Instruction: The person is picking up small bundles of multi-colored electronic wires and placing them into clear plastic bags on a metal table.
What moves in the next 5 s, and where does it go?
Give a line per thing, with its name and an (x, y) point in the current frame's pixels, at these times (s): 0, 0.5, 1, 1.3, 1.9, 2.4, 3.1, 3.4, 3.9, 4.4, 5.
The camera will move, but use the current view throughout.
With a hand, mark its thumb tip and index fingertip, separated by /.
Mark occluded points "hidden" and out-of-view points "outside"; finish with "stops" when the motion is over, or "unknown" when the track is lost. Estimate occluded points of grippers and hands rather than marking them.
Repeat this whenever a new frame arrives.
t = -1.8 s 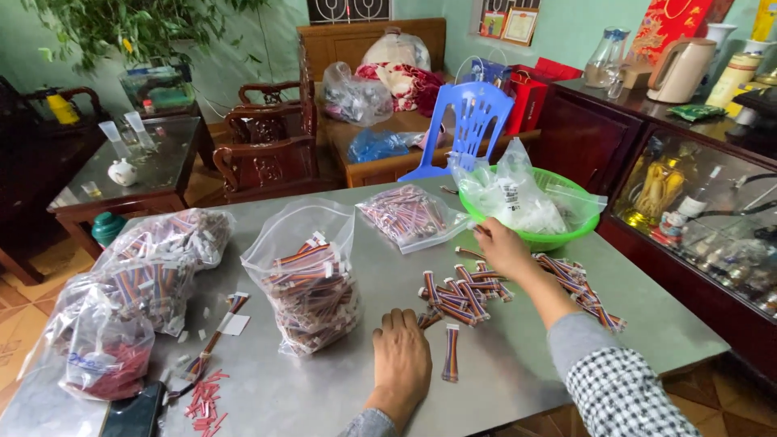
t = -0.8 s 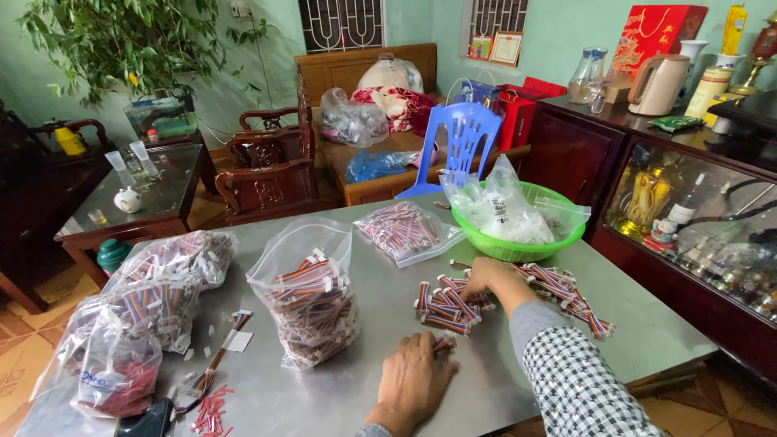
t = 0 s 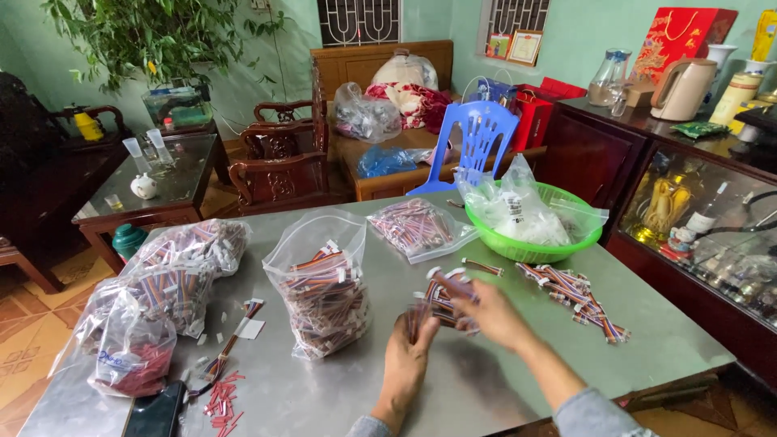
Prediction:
thick bundle of multi-colored wires: (414, 322) (397, 321) (391, 330) (396, 325) (397, 326) (405, 322) (395, 324) (392, 327) (398, 321) (414, 327) (405, 325)
small bunch of multi-colored wires: (449, 300) (453, 304) (453, 304) (449, 304) (467, 295) (449, 299) hidden hidden hidden hidden hidden
left hand: (434, 319)/(429, 311) (420, 310)/(428, 323) (409, 315)/(415, 336) (412, 313)/(420, 330) (416, 317)/(424, 325) (434, 319)/(431, 316) (416, 312)/(418, 317) (416, 321)/(414, 326) (428, 318)/(419, 317) (433, 337)/(424, 339) (439, 332)/(427, 315)
right hand: (453, 301)/(452, 294) (426, 377)/(410, 315) (490, 271)/(483, 271) (441, 296)/(464, 290) (499, 312)/(497, 314) (448, 321)/(447, 315) (445, 345)/(472, 334) (481, 335)/(471, 342) (448, 302)/(454, 301) (424, 319)/(429, 260) (486, 277)/(490, 266)

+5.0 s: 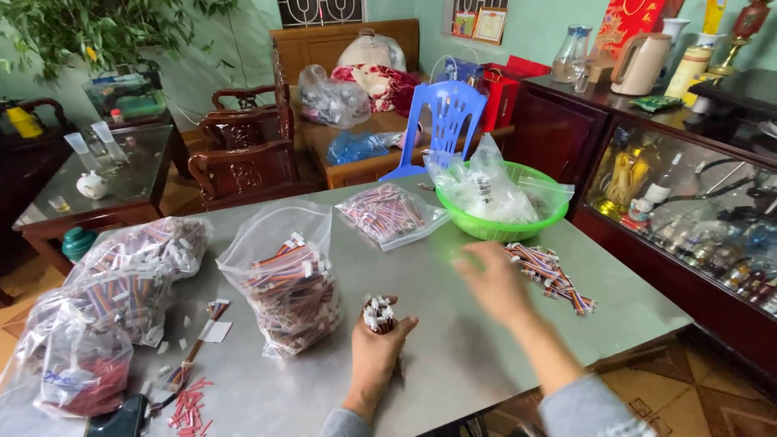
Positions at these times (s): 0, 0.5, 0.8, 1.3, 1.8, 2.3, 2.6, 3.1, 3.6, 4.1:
loose bunch of multi-colored wires: (550, 276) (487, 270) (448, 287) (443, 284) (433, 245) (409, 281) hidden hidden hidden hidden
left hand: (413, 320)/(400, 304) (415, 320)/(409, 320) (411, 316)/(405, 319) (411, 315)/(403, 319) (407, 314)/(402, 317) (405, 302)/(403, 301) (392, 296)/(397, 300) (379, 300)/(375, 301) (374, 293)/(390, 314) (407, 320)/(404, 309)
right hand: (457, 261)/(462, 249) (491, 282)/(488, 257) (461, 316)/(452, 259) (456, 303)/(436, 271) (449, 258)/(456, 252) (402, 289)/(400, 293) (401, 317)/(380, 288) (416, 339)/(407, 310) (433, 303)/(425, 315) (391, 328)/(389, 275)

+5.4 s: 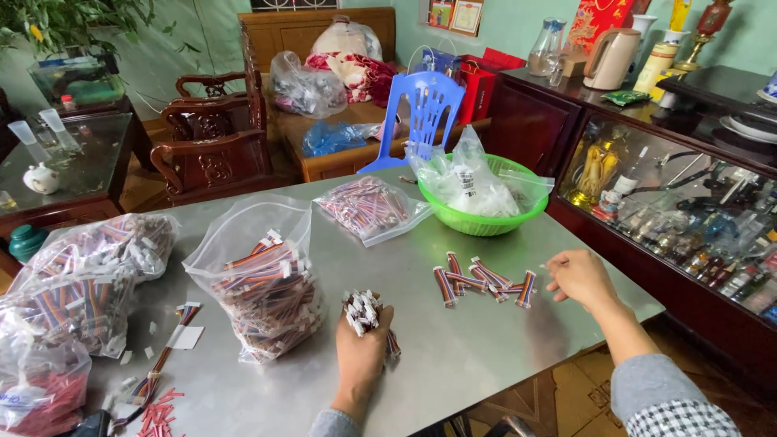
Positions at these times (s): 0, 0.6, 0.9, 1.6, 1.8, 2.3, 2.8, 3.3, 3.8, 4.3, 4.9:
small bunch of multi-colored wires: (483, 282) (483, 282) (483, 282) (470, 278) (459, 277) (448, 277) (446, 242) (481, 253) (440, 271) (399, 343) hidden
left hand: (389, 309)/(378, 300) (388, 310)/(378, 301) (388, 311)/(378, 301) (387, 312)/(376, 302) (386, 312)/(375, 303) (386, 312)/(377, 302) (387, 310)/(377, 301) (388, 317)/(380, 303) (397, 311)/(386, 301) (372, 298)/(371, 304) (392, 315)/(378, 308)
right hand: (550, 264)/(547, 269) (514, 269)/(541, 277) (526, 258)/(522, 264) (481, 277)/(491, 274) (471, 255)/(485, 265) (427, 290)/(462, 279) (437, 245)/(430, 246) (473, 284)/(478, 270) (436, 284)/(422, 283) (384, 341)/(376, 327) (405, 301)/(366, 309)

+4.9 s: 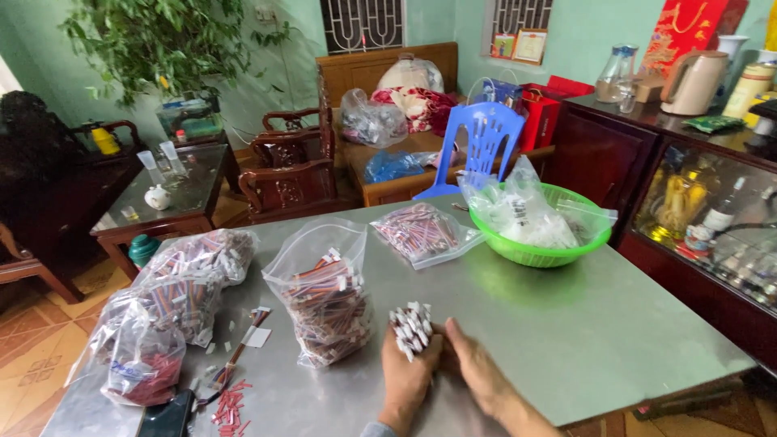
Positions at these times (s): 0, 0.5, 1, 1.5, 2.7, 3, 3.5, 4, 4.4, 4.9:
large clear zip bag of wires: (322, 296) (322, 296) (322, 296) (322, 296) (322, 296) (333, 303) (356, 298) (388, 321) (397, 333) (391, 337)
thick bundle of multi-colored wires: (412, 329) (417, 337) (347, 192) (336, 244) (323, 254) hidden hidden hidden hidden hidden
left hand: (436, 337)/(423, 329) (436, 337)/(430, 328) (359, 233)/(353, 204) (341, 270)/(329, 264) (322, 270)/(311, 240) (334, 274)/(313, 235) (327, 266)/(303, 222) (349, 295)/(351, 271) (342, 298)/(356, 262) (334, 292)/(345, 283)
right hand: (448, 323)/(412, 328) (416, 343)/(408, 297) (447, 346)/(442, 351) (446, 347)/(442, 355) (443, 353)/(443, 357) (388, 296)/(393, 341) (393, 242)/(405, 260) (406, 248)/(403, 274) (382, 305)/(376, 313) (367, 316)/(376, 322)

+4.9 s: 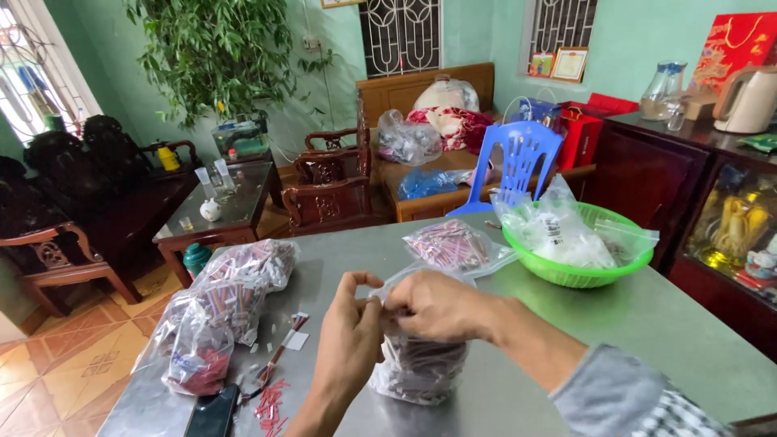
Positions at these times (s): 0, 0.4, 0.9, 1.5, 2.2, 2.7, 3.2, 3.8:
left hand: (369, 301)/(380, 293) (360, 289)/(367, 287) (383, 308)/(407, 315) (430, 333)/(414, 327) (430, 357)/(412, 318) (429, 361)/(406, 296) (432, 346)/(408, 305) (434, 368)/(408, 315)
right hand: (399, 325)/(408, 331) (467, 279)/(467, 270) (435, 297)/(417, 290) (432, 336)/(429, 328) (411, 321)/(410, 331) (414, 307)/(416, 315) (440, 362)/(465, 325) (459, 351)/(469, 341)

